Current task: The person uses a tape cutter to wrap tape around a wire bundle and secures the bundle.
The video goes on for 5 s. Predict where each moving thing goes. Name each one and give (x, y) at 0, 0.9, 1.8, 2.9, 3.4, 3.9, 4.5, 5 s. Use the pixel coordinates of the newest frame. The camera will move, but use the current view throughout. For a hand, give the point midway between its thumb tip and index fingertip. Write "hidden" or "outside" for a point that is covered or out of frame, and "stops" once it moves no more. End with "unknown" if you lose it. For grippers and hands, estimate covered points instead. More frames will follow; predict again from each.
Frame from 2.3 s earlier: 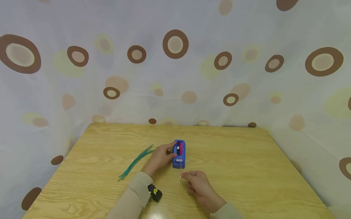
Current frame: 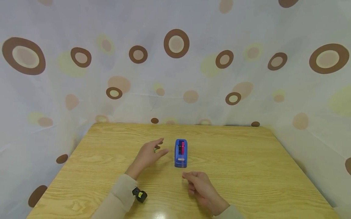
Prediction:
left hand: (171, 143) (156, 145) (146, 151) (145, 157) (145, 158) (146, 160) (145, 156) (145, 155)

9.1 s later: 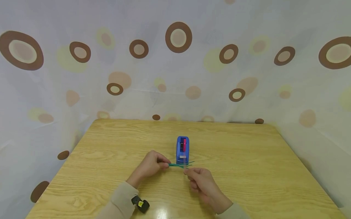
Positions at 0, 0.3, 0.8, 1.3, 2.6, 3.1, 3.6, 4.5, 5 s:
green wire bundle: (169, 164) (171, 164) (174, 166) (176, 167) (183, 169) (183, 169) (184, 169) stops
left hand: (174, 162) (175, 162) (178, 164) (180, 165) (186, 166) stops

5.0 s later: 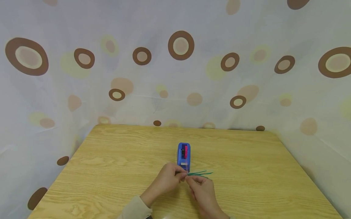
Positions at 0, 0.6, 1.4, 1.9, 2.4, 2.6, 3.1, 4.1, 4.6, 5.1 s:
right hand: (189, 174) (189, 175) (189, 175) (190, 175) (189, 176) (189, 176) (190, 174) (191, 178) (191, 173) (192, 164)

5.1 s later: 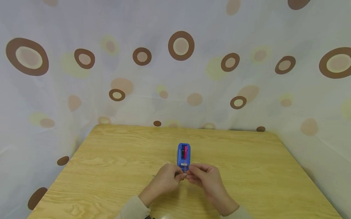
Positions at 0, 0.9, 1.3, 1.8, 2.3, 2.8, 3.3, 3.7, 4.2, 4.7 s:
right hand: (192, 164) (192, 158) (192, 163) (191, 168) (189, 174) stops

